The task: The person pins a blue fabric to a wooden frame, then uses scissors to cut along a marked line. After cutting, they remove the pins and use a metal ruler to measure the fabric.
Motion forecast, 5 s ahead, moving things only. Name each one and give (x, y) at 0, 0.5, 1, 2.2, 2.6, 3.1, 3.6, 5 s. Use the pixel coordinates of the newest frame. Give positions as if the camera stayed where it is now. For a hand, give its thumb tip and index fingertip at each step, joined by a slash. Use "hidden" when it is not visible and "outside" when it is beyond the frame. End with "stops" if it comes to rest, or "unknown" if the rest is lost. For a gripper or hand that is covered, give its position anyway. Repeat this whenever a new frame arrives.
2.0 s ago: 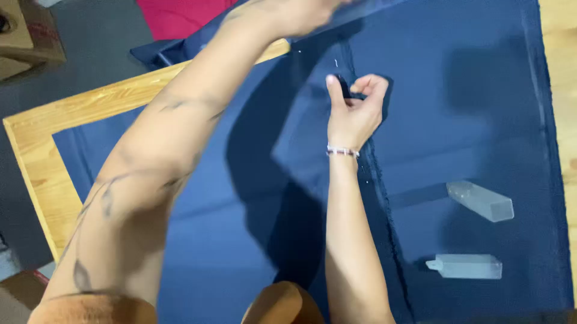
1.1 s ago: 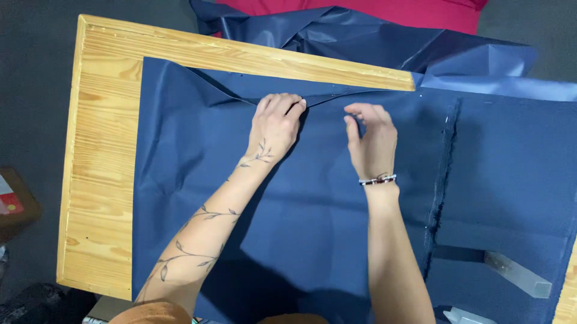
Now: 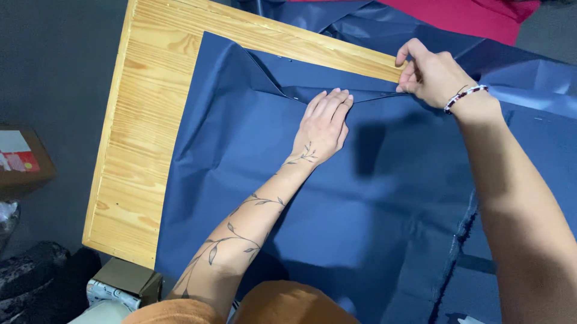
blue fabric: (361, 202) (369, 201) (361, 198) (354, 194) (344, 192) (352, 189) (360, 195) (335, 187)
left hand: (343, 122)/(353, 97) (344, 123)/(352, 96) (343, 122)/(346, 105) (338, 142)/(335, 123) (272, 92)/(273, 64) (279, 110)/(267, 121) (271, 104)/(263, 117) (213, 63)/(212, 63)
right hand: (402, 89)/(402, 66) (371, 61)/(365, 53) (295, 59)/(286, 58) (288, 101)/(282, 85) (281, 92)/(279, 85) (285, 109)/(291, 110) (271, 101)/(275, 104) (224, 57)/(226, 56)

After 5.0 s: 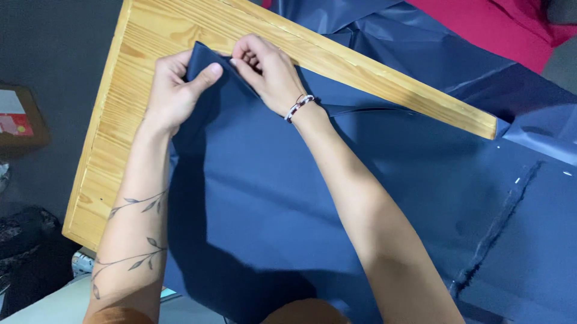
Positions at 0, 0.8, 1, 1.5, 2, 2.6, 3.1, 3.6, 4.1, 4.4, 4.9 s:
blue fabric: (338, 216) (368, 230) (368, 230) (373, 227) (387, 229) (389, 228) (373, 226) (382, 224) (384, 226) (384, 227) (390, 226)
single sewing pin: hidden hidden hidden hidden (396, 204) (396, 204) (395, 206) (468, 135) (441, 129) (443, 128) (436, 124)
left hand: (221, 68)/(219, 67) (367, 185)/(368, 180) (387, 198)/(389, 189) (399, 141)/(412, 103) (402, 134)/(406, 131) (405, 127)/(403, 130) (415, 126)/(424, 102) (415, 130)/(422, 113) (421, 128)/(423, 111) (422, 127)/(422, 111) (417, 107)/(431, 119)
right hand: (234, 62)/(236, 62) (396, 214)/(399, 212) (394, 209)/(398, 209) (417, 211)/(417, 201) (427, 121)/(425, 117) (411, 178)/(418, 168) (402, 213)/(399, 204) (472, 144)/(476, 147) (452, 134)/(445, 132) (462, 136)/(447, 131) (443, 131)/(444, 128)

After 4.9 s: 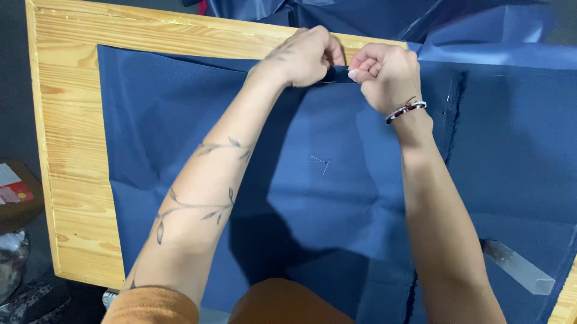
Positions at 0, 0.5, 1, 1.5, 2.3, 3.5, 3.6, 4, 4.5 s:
small bunch of sewing pins: (322, 163) (322, 163) (322, 163) (322, 163) (322, 163) (312, 163) (313, 166) (310, 161) (330, 178)
single sewing pin: (346, 70) (345, 73) (341, 76) (337, 72) (330, 65) hidden hidden hidden hidden
left hand: (318, 59)/(339, 67) (319, 61)/(343, 71) (315, 62)/(340, 73) (319, 75)/(315, 65) (307, 96)/(309, 91) (304, 160)/(305, 161) (304, 159)/(305, 161) (303, 158)/(304, 153) (295, 221)/(302, 213)
right hand: (356, 75)/(353, 72) (353, 78)/(382, 51) (343, 82)/(377, 54) (346, 71)/(350, 56) (332, 88)/(329, 83) (327, 167)/(334, 165) (327, 167)/(335, 167) (310, 166)/(324, 161) (336, 185)/(342, 186)

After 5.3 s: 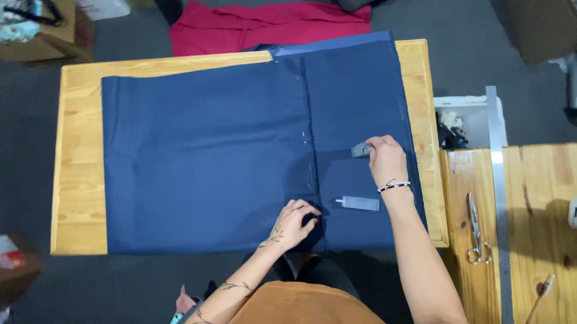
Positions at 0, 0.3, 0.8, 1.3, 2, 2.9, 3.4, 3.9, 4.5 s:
blue fabric: (261, 153) (261, 153) (251, 154) (246, 148) (241, 148) (257, 192) (257, 192) (257, 192) (257, 228)
clear plastic pin container: (362, 150) (362, 150) (362, 150) (362, 150) (362, 150) (553, 289) (542, 286) stops
metal scissors: (476, 234) (476, 234) (476, 234) (476, 234) (476, 234) (476, 234) (476, 234) (486, 241) (374, 304)
left hand: (315, 221)/(318, 216) (298, 222)/(295, 205) (248, 213)/(210, 196) (242, 205)/(204, 186) (235, 192)/(198, 171) (281, 259)/(282, 259) (290, 261)/(290, 263) (290, 260)/(291, 257) (298, 279)/(296, 283)
right hand: (371, 150)/(367, 147) (372, 150)/(368, 146) (456, 231)/(473, 225) (400, 216)/(419, 201) (392, 184)/(423, 171) (540, 283)/(558, 288) (505, 286)/(510, 286) (484, 262)/(491, 255) (365, 321)/outside

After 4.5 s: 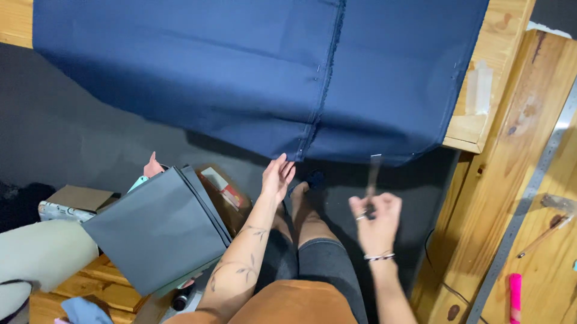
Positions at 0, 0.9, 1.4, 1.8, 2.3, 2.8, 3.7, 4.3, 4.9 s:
blue fabric: (257, 63) (261, 127) (260, 130) (259, 130) (264, 133) (264, 131) (260, 130) (256, 130) (259, 125)
metal scissors: (371, 187) (290, 230) (286, 225) (287, 218) (287, 214) (286, 213) (289, 204) (288, 197) (285, 196)
left hand: (286, 155)/(283, 160) (279, 183)/(280, 190) (282, 187)/(279, 192) (285, 188)/(283, 189) (286, 187)/(283, 190) (285, 187)/(282, 189) (285, 190)/(284, 190) (284, 191)/(283, 190) (268, 158)/(283, 160)
right hand: (355, 201)/(365, 206) (274, 253)/(281, 258) (269, 246)/(277, 252) (267, 236)/(275, 248) (266, 229)/(276, 246) (265, 229)/(275, 245) (268, 221)/(277, 236) (267, 212)/(276, 230) (261, 212)/(270, 231)

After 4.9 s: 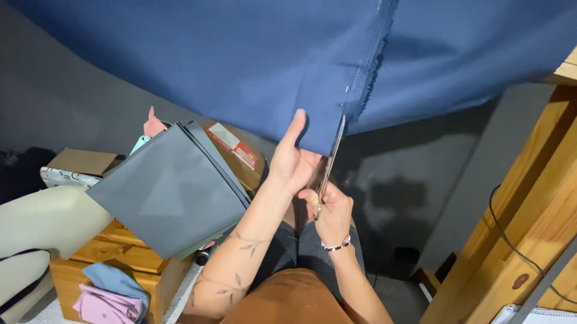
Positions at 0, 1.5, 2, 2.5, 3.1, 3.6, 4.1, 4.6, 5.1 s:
blue fabric: (298, 63) (304, 50) (306, 49) (303, 51) (308, 40) (305, 38) (305, 29) (306, 8) (306, 6)
metal scissors: (330, 166) (344, 144) (348, 136) (353, 126) (359, 110) (365, 94) (373, 72) (376, 66) (380, 54)
left hand: (303, 114)/(320, 115) (329, 125)/(316, 125) (327, 127)/(317, 123) (330, 136)/(319, 121) (331, 132)/(316, 113) (328, 136)/(314, 117) (328, 132)/(313, 113) (328, 135)/(313, 114) (329, 138)/(316, 119)
right hand: (297, 187)/(310, 209) (314, 159)/(319, 178) (319, 158)/(326, 178) (321, 146)/(330, 173) (324, 133)/(334, 158) (333, 118)/(347, 139) (338, 95)/(356, 121) (341, 90)/(355, 117) (349, 82)/(359, 107)

